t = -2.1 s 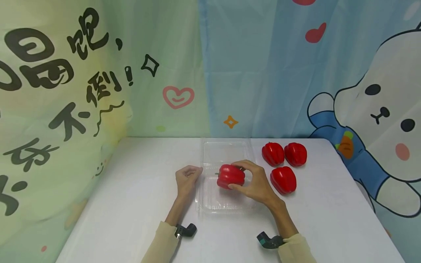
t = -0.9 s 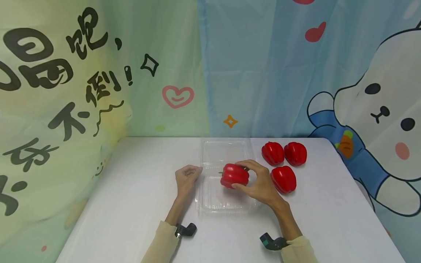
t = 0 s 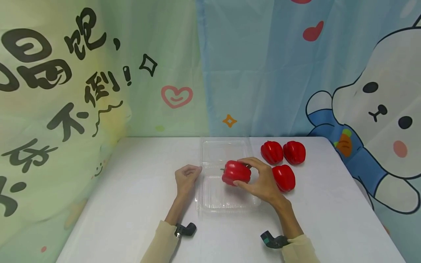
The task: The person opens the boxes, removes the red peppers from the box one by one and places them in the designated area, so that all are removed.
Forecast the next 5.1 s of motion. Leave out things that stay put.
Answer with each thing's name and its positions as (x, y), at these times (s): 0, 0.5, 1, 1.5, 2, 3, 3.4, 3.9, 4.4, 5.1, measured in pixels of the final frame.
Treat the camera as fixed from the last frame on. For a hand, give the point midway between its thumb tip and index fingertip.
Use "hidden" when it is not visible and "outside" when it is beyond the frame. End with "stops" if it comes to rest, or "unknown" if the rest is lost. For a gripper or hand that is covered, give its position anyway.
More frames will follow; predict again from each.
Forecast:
red bell pepper: (237, 173) (242, 172) (244, 171) (248, 171) (250, 170) (253, 170) (255, 169) (258, 169) (261, 168) (266, 168)
right hand: (240, 171) (246, 169) (249, 168) (252, 169) (255, 168) (259, 168) (261, 168) (264, 167) (267, 166) (271, 166)

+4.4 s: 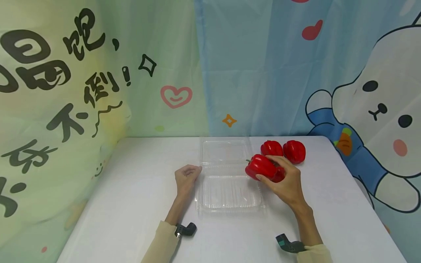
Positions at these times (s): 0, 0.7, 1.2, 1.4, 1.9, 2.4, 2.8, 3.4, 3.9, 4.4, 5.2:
red bell pepper: (261, 168) (265, 167) (268, 168) (270, 168) (275, 166) (282, 167) (285, 167) (290, 167) (293, 168) (296, 168) (302, 167)
right hand: (267, 166) (271, 165) (274, 165) (276, 164) (282, 163) (288, 164) (291, 164) (295, 164) (299, 164) (301, 165) (308, 163)

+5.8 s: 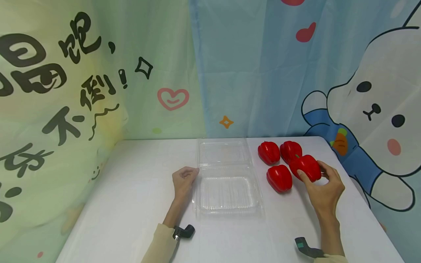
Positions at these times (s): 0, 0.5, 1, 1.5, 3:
red bell pepper: (305, 168) (307, 171) (305, 175) (303, 177) (302, 178)

